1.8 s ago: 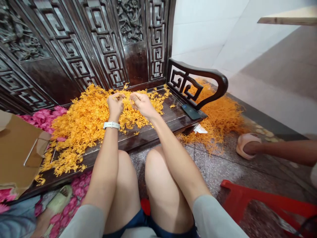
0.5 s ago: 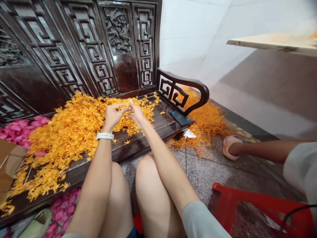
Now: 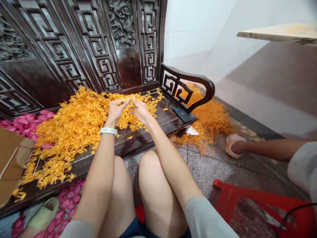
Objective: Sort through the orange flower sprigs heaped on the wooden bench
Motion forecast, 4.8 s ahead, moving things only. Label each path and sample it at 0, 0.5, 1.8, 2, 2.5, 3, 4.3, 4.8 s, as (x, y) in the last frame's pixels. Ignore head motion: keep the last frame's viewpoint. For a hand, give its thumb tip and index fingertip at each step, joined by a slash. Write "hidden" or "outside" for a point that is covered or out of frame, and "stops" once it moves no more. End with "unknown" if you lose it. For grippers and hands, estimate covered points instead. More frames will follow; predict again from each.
orange flower sprig: hidden hidden (109, 91) (105, 88) (123, 106) hidden hidden hidden
left hand: (131, 100)/(129, 101) (123, 99)/(121, 101) (105, 89)/(110, 95) (108, 88)/(113, 98) (125, 97)/(119, 105) (96, 94)/(96, 106) (146, 98)/(140, 100) (152, 98)/(146, 96)
right hand: (130, 96)/(130, 101) (124, 101)/(130, 111) (127, 108)/(133, 103) (129, 109)/(135, 100) (121, 98)/(127, 105) (124, 120)/(127, 126) (144, 107)/(147, 105) (151, 108)/(152, 108)

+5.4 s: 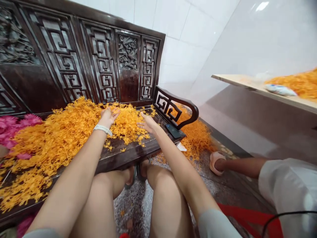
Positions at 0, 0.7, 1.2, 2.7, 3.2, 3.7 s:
left hand: (112, 108)/(111, 107) (132, 122)/(126, 118) (131, 119)/(118, 120) unknown
right hand: (139, 112)/(140, 114) (138, 118)/(137, 121) unknown

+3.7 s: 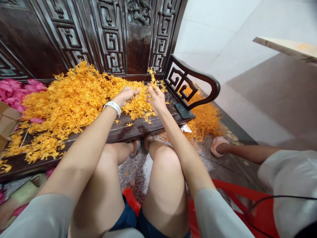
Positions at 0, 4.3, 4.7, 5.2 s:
orange flower sprig: hidden (119, 81) (125, 87) (143, 88)
left hand: (143, 89)/(138, 93) (119, 78)/(123, 86) (123, 78)/(125, 84) (144, 88)/(139, 88)
right hand: (146, 86)/(147, 85) (171, 133)/(168, 132) (173, 115)/(172, 116) (144, 89)/(147, 93)

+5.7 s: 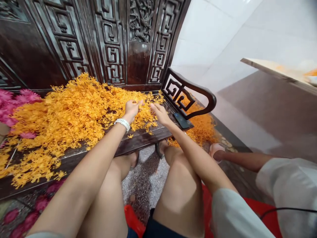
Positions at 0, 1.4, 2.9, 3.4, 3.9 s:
small orange flower piece: hidden hidden (118, 202) (131, 192) (150, 178)
left hand: (145, 98)/(137, 101) (139, 103)/(136, 101) unknown
right hand: (150, 103)/(148, 108) (166, 193)/(167, 193) unknown

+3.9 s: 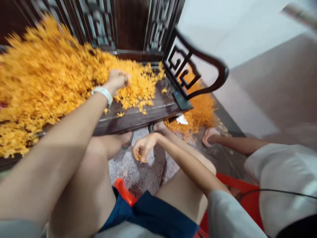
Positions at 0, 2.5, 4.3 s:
left hand: (130, 77)/(129, 77) (136, 72)/(135, 73) unknown
right hand: (138, 128)/(145, 128) (145, 101)/(147, 110) (154, 80)/(148, 84)

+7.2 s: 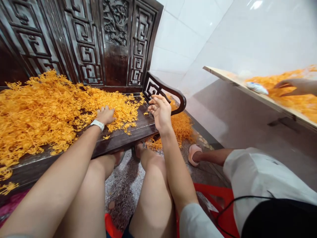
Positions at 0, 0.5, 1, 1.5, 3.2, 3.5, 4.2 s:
left hand: (118, 118)/(115, 112) (112, 111)/(112, 110) (67, 101)/(60, 99) (61, 92)/(62, 96) unknown
right hand: (156, 98)/(155, 98) (115, 133)/(116, 134) (114, 124)/(113, 122) (121, 122)/(119, 121) (144, 94)/(142, 98) (139, 97)/(140, 101) (135, 98)/(136, 102)

